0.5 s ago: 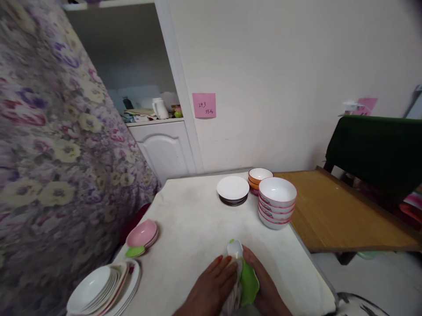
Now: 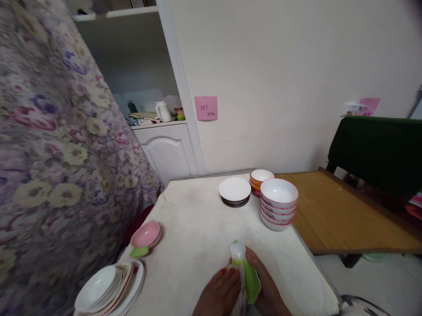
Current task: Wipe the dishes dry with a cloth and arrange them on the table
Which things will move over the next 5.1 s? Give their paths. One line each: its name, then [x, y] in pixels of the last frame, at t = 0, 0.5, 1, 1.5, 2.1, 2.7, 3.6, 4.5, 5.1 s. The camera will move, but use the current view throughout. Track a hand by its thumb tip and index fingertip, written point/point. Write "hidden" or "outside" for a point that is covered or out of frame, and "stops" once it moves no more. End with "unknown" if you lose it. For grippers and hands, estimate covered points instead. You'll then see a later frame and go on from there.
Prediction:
green and white leaf-shaped dish: [247, 274] [248, 268] [244, 264] [245, 273] [249, 279] [251, 276] [248, 259] [248, 259] [243, 259]
thin white cloth: [240, 291] [243, 282] [252, 282] [234, 247] [240, 250] [241, 249] [251, 284] [250, 279] [245, 275]
left hand: [234, 296]/[244, 283] [229, 286]/[239, 259] [255, 289]/[261, 281] [236, 265]/[240, 251] [243, 279]/[252, 264] [246, 279]/[254, 259] [248, 287]/[252, 278] [251, 296]/[257, 280] [249, 297]/[253, 278]
right hand: [249, 256]/[242, 248] [253, 254]/[245, 252] [251, 253]/[240, 254] [251, 254]/[244, 248] [251, 254]/[246, 246] [252, 252]/[246, 245] [263, 250]/[247, 240] [261, 255]/[247, 245] [255, 255]/[243, 247]

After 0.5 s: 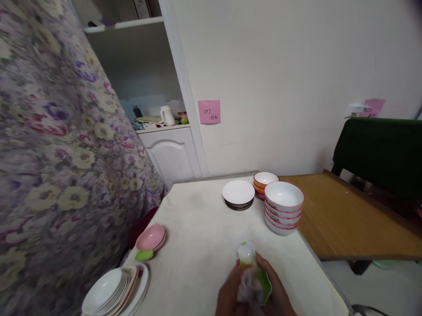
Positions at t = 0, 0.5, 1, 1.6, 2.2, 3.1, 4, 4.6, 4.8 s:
green and white leaf-shaped dish: [254, 272] [250, 268] [251, 278] [255, 284] [258, 281] [254, 263] [254, 264] [249, 263] [245, 262]
thin white cloth: [250, 287] [258, 287] [239, 251] [245, 254] [246, 253] [258, 289] [256, 284] [251, 280] [252, 284]
left hand: [235, 291]/[245, 263] [262, 294]/[268, 287] [242, 269]/[246, 255] [249, 284]/[258, 268] [252, 283]/[260, 263] [254, 292]/[258, 283] [258, 301]/[263, 285] [256, 302]/[259, 283] [253, 295]/[253, 276]
right hand: [259, 258]/[251, 256] [257, 257]/[246, 258] [257, 259]/[250, 252] [257, 258]/[251, 249] [258, 256]/[251, 249] [269, 254]/[252, 244] [267, 259]/[253, 249] [262, 259]/[248, 251] [258, 263]/[246, 252]

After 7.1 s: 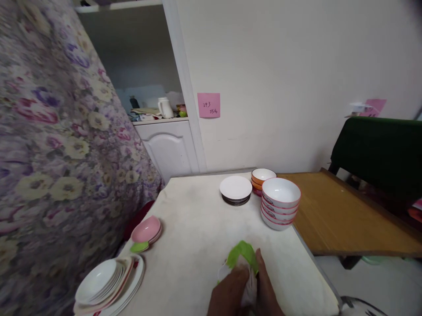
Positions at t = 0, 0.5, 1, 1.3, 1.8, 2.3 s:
green and white leaf-shaped dish: [241, 258] [242, 253] [243, 259] [242, 255] [241, 258] [241, 247]
thin white cloth: [247, 279] [244, 276] [238, 286] [240, 276] [239, 287] [249, 275]
left hand: [244, 302]/[248, 273] [237, 293]/[242, 271] [230, 298]/[240, 282] [236, 285]/[248, 268] [226, 296]/[242, 277] [243, 292]/[252, 258]
right hand: [256, 251]/[240, 259] [253, 255]/[239, 254] [257, 248]/[235, 254] [252, 249]/[237, 250] [253, 248]/[233, 252] [256, 250]/[239, 247]

